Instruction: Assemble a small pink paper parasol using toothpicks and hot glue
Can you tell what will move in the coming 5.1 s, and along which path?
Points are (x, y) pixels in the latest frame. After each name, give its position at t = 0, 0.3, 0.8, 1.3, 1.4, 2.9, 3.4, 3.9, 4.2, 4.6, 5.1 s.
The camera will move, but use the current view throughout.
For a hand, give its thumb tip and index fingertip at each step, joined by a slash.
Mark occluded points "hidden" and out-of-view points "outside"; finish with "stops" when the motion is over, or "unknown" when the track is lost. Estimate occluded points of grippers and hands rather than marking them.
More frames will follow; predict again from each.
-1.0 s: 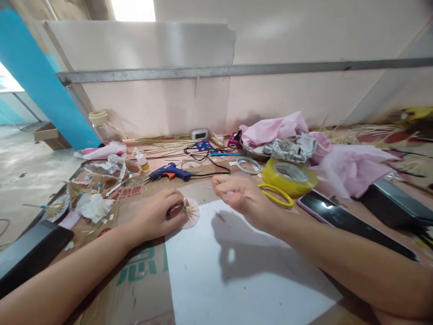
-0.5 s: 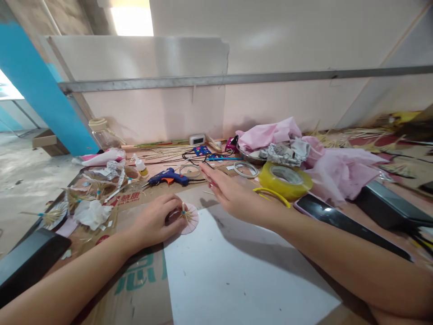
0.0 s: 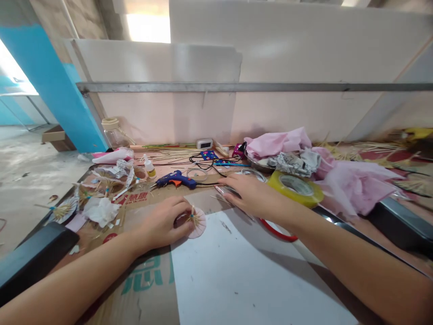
blue hot glue gun: (175, 179) (175, 179) (173, 179) (186, 156) (191, 152) (227, 208) stops
right hand: (223, 193)/(217, 186) (208, 191)/(199, 178) (183, 185)/(181, 181) (190, 161)/(190, 168) (195, 154)/(197, 167) (221, 225)/(222, 220) stops

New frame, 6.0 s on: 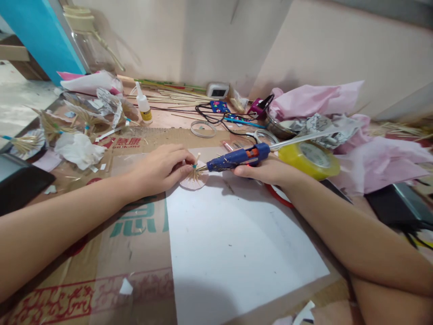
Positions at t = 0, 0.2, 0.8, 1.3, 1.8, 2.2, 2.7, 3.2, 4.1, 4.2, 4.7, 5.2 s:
blue hot glue gun: (239, 158) (238, 158) (241, 168) (235, 190) (243, 181) (240, 180) (242, 180) (241, 175) (271, 95) (246, 93) (163, 123) (168, 126)
left hand: (193, 167)/(194, 167) (193, 168)/(194, 167) (193, 168)/(193, 167) (193, 168)/(192, 167) (192, 167)/(192, 167) (192, 167)/(192, 167) (192, 167)/(192, 167) (192, 168)/(193, 167) (192, 168)/(192, 166) (192, 168)/(193, 165) (182, 167)/(195, 161) (189, 160)/(200, 155)
right hand: (226, 171)/(222, 162) (225, 172)/(222, 163) (228, 181)/(237, 176) (237, 181)/(242, 184) (231, 187)/(241, 181) (229, 186)/(237, 179) (230, 188)/(239, 183) (228, 185)/(238, 180) (277, 74)/(264, 107) (244, 72)/(242, 101) (148, 110)/(169, 123) (224, 146)/(223, 149)

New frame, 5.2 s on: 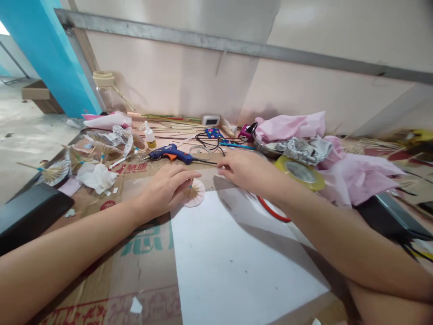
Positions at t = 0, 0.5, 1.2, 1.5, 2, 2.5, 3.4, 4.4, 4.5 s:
right hand: (220, 169)/(219, 171) (229, 177)/(222, 180) (228, 177)/(224, 181) (222, 175)/(219, 177) (209, 195)/(203, 197) (209, 195)/(204, 199) (207, 196)/(202, 198) stops

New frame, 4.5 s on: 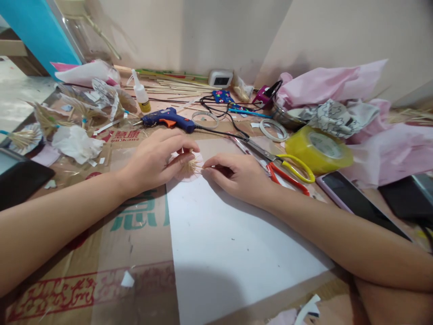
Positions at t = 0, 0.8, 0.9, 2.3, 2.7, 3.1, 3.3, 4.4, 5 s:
left hand: (190, 155)/(195, 152) (190, 155)/(195, 152) (190, 155)/(195, 153) (192, 164)/(196, 160) (193, 164)/(197, 161) (193, 165)/(196, 162) (193, 164)/(197, 162) (190, 167)/(198, 163) (189, 168)/(197, 163)

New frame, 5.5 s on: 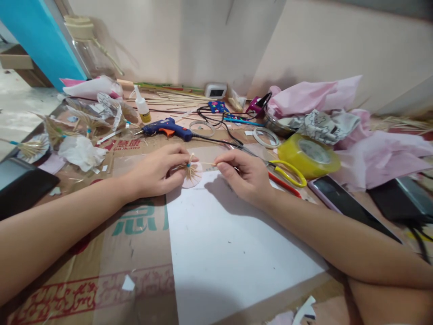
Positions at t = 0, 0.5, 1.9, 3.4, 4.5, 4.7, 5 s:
left hand: (186, 170)/(197, 164) (194, 169)/(195, 155) (194, 165)/(193, 159) (185, 156)/(189, 156) (186, 153)/(185, 149) (189, 164)/(190, 159) (190, 164)/(189, 162)
right hand: (219, 164)/(214, 168) (215, 166)/(208, 168) (211, 169)/(206, 169) (212, 168)/(207, 169) (212, 168)/(204, 169) (212, 171)/(205, 173) (212, 173)/(205, 174)

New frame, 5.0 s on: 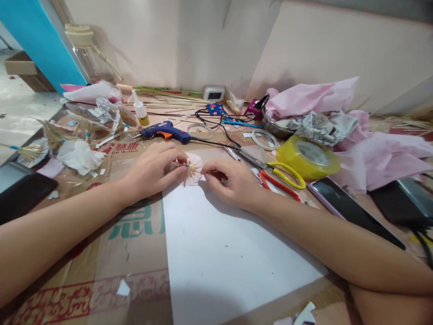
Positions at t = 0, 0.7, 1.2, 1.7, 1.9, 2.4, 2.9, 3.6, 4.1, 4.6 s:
small pink paper parasol: (192, 169) (192, 171) (192, 172) (191, 172) (192, 172) (192, 173) (193, 173) (192, 173) (192, 173) (185, 153)
left hand: (186, 168)/(186, 165) (186, 172)/(186, 166) (186, 173)/(185, 168) (187, 176)/(184, 169) (187, 176)/(185, 170) (188, 177)/(186, 171) (188, 176)/(186, 171) (187, 177)/(186, 171) (186, 174)/(186, 170) (182, 149)/(176, 150)
right hand: (208, 176)/(202, 177) (208, 179)/(203, 182) (207, 180)/(201, 181) (204, 181)/(200, 183) (204, 182)/(200, 184) (203, 182)/(200, 186) (203, 183)/(200, 187) (203, 183)/(200, 187) (206, 180)/(200, 183) (217, 154)/(209, 157)

